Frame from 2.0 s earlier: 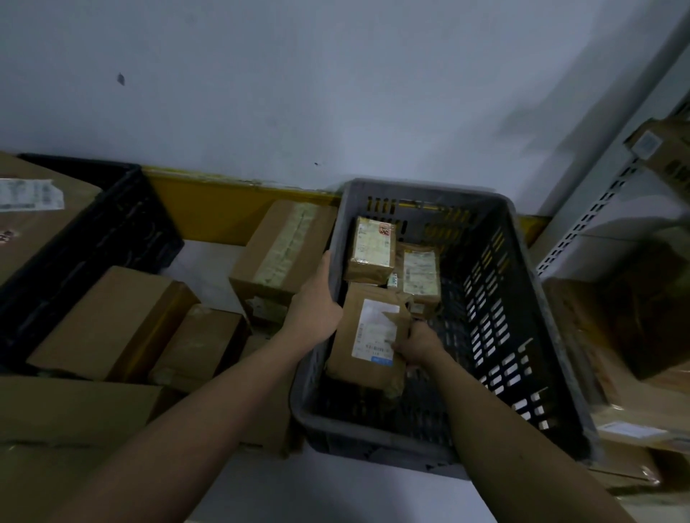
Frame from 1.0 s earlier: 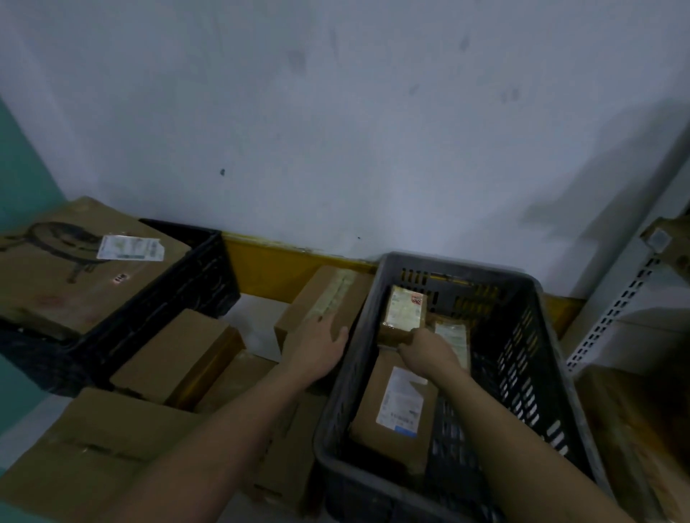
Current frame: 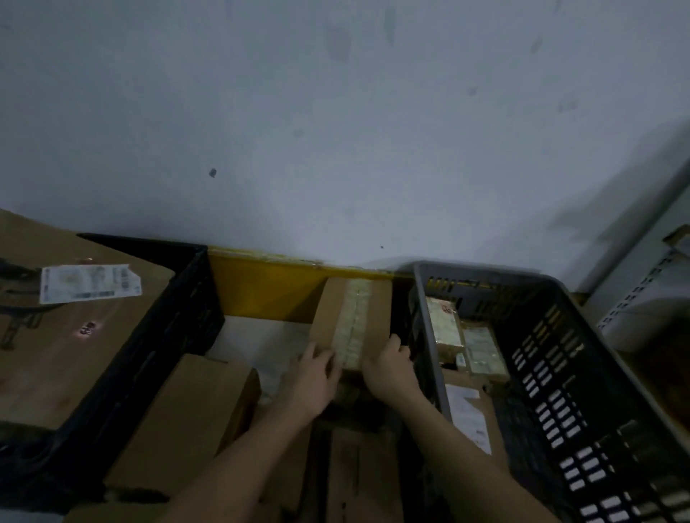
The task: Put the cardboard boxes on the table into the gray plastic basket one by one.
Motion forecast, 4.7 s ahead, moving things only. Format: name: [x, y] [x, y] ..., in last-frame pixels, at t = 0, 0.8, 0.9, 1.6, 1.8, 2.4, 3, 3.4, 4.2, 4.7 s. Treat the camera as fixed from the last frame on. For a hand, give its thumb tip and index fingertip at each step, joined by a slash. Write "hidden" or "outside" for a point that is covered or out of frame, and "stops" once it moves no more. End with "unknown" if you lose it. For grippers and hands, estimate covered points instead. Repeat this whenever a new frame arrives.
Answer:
large taped box with red characters: [351, 327] [354, 291] [360, 284] [373, 243] [357, 218] [321, 222] [324, 255] [336, 241] [363, 237] [511, 233]
left hand: [341, 361]/[337, 352] [321, 273]/[312, 272] [329, 269]/[316, 260] [350, 245]/[333, 252] [356, 244]/[280, 241] [277, 240]/[270, 244] [257, 273]/[280, 276] [288, 248]/[283, 244] [341, 288]/[312, 247] [455, 271]/[437, 233]
right hand: [364, 357]/[390, 337] [388, 285]/[392, 296] [399, 276]/[395, 290] [414, 285]/[422, 267] [364, 299]/[388, 260] [394, 265]/[382, 248] [404, 265]/[394, 270] [384, 277]/[393, 271] [389, 297]/[412, 257] [525, 298]/[543, 261]

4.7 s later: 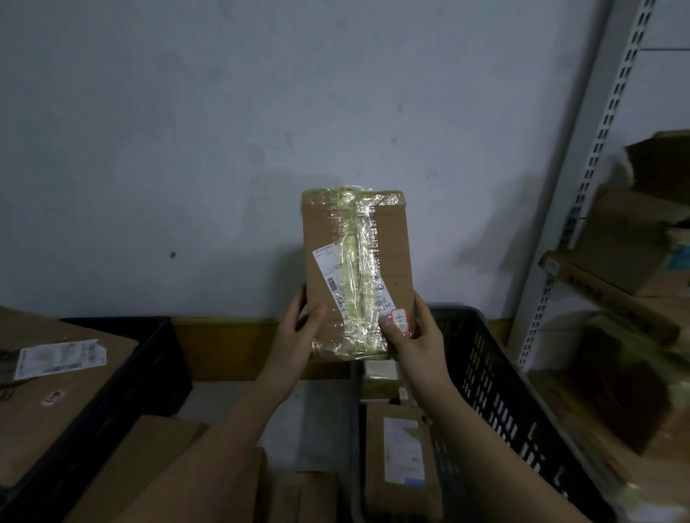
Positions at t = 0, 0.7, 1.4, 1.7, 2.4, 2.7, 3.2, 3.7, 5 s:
large taped box with red characters: [357, 273] [475, 369] [461, 409] [470, 419] [481, 433] [486, 437] [481, 462] [483, 458] [488, 456]
left hand: [324, 306]/[316, 280] [388, 392]/[367, 367] [371, 424]/[372, 385] [372, 425]/[370, 387] [386, 424]/[383, 376] [485, 450]/[433, 397] [478, 469]/[443, 411] [462, 440]/[453, 413] [121, 494]/[111, 468]
right hand: [383, 320]/[396, 290] [532, 392]/[546, 372] [518, 421]/[533, 395] [513, 434]/[532, 415] [444, 413]/[468, 378] [464, 410]/[490, 380] [468, 428]/[481, 410] [467, 410]/[472, 401] [148, 485]/[163, 476]

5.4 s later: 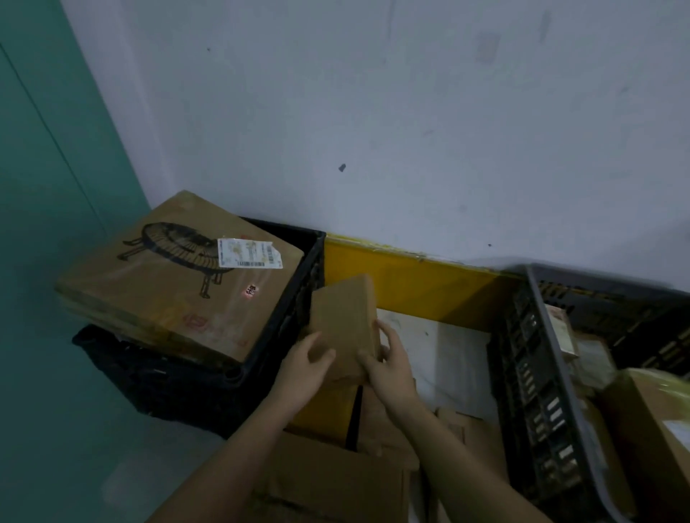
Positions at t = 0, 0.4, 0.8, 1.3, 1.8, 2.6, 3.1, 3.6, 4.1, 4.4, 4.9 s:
flat brown box with label and red stickers: [345, 329] [360, 303] [377, 307] [466, 300] [639, 328] [602, 434] [585, 436] [599, 438] stops
small taped brown box with white label: [379, 429] [379, 429] [379, 429] [379, 429] [379, 429] [379, 429] [379, 429] [379, 429] [379, 429] [391, 414] [432, 313]
left hand: [335, 345]/[319, 325] [354, 304]/[352, 299] [353, 307]/[357, 305] [432, 289]/[413, 267] [578, 326]/[541, 303] [563, 364]/[551, 316] [560, 362]/[553, 313] [534, 353]/[521, 342] [407, 393]/[399, 388] [387, 412]/[390, 415] [406, 323]/[419, 313]
right hand: [360, 352]/[373, 322] [361, 353]/[362, 316] [433, 343]/[433, 324] [514, 349]/[509, 334] outside/[689, 371] [615, 443]/[597, 412] [590, 472]/[560, 410] [604, 397]/[593, 398] [431, 394]/[425, 394] [408, 421]/[399, 428] [467, 327]/[469, 315]

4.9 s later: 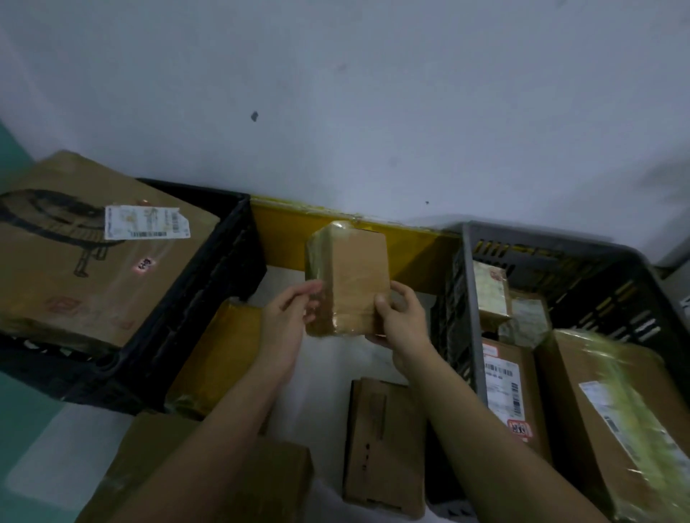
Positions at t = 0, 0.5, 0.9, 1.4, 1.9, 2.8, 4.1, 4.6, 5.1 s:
small taped brown box with white label: [349, 280] [370, 260] [368, 259] [411, 258] [581, 270] [576, 280] [551, 298] stops
brown box with dark print and white label: [386, 444] [386, 444] [386, 444] [386, 444] [386, 444] [386, 444] [386, 444] [387, 447] [353, 356]
left hand: [306, 295]/[320, 283] [323, 256]/[354, 271] [344, 245]/[334, 246] [388, 246]/[373, 240] [504, 297]/[477, 268] [488, 314]/[480, 275] [384, 333]/[366, 315] [369, 417]/[358, 412] [363, 325]/[317, 319]
right hand: [380, 295]/[386, 282] [384, 303]/[370, 302] [443, 261]/[423, 259] [455, 287]/[457, 262] [631, 287]/[623, 284] [611, 302]/[617, 276] [474, 277]/[464, 268] [382, 403]/[411, 388] [384, 347]/[389, 317]

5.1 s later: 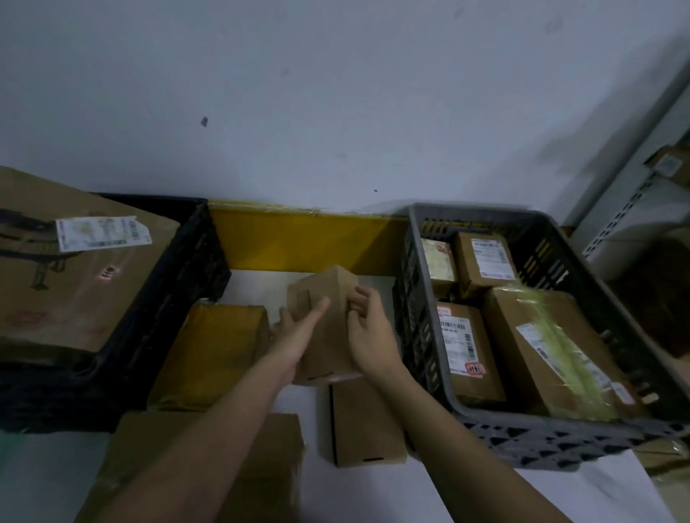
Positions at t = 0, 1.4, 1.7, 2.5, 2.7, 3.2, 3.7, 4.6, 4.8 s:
brown box with dark print and white label: [327, 327] [400, 236] [501, 251] [474, 341] stops
flat brown box with label and red stickers: [367, 423] [367, 423] [367, 423] [367, 423] [367, 423] [367, 423] [364, 405] [344, 262] [345, 256]
left hand: [332, 294]/[289, 303] [385, 254]/[351, 216] [425, 251]/[414, 243] [453, 298]/[431, 258] [421, 279]/[398, 263] [334, 346]/[314, 341] [346, 397]/[349, 399] [335, 282]/[329, 261] [356, 299]/[350, 268]
right hand: [353, 311]/[354, 286] [416, 257]/[422, 242] [515, 266]/[519, 261] [484, 341]/[478, 323] [476, 292]/[476, 293] [349, 353]/[356, 337] [373, 400]/[394, 376] [335, 263]/[344, 260] [362, 263]/[361, 260]

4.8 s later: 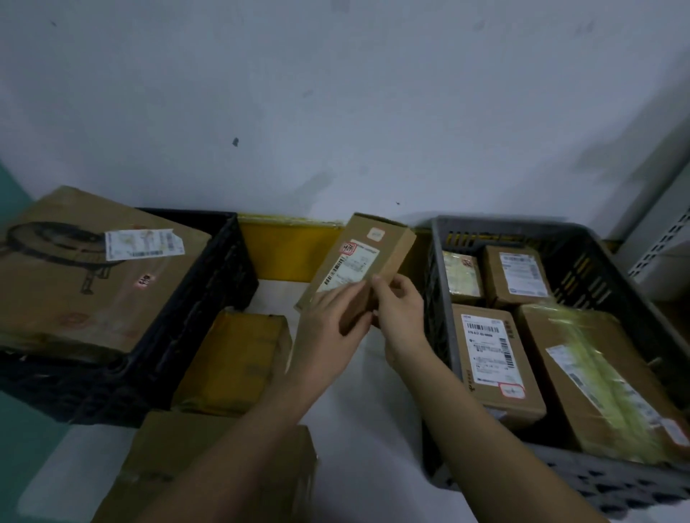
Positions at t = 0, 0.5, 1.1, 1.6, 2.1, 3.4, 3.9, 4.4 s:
flat brown box with label and red stickers: [356, 270] [388, 270] [428, 219] [487, 291] [518, 286] [496, 340] stops
yellow tape-wrapped box: [235, 361] [235, 361] [235, 361] [235, 361] [235, 361] [246, 357] [268, 348] [324, 267]
left hand: [367, 313]/[362, 281] [342, 268]/[340, 243] [433, 271]/[417, 243] [470, 268]/[457, 251] [468, 253]/[451, 244] [226, 350]/[205, 344] [232, 337]/[226, 312] [218, 253]/[217, 241]
right hand: [374, 276]/[374, 274] [435, 260]/[416, 267] [478, 262]/[483, 252] [528, 235]/[513, 231] [540, 282]/[547, 274] [245, 365]/[257, 365] [270, 366]/[286, 362] [339, 315]/[342, 306]

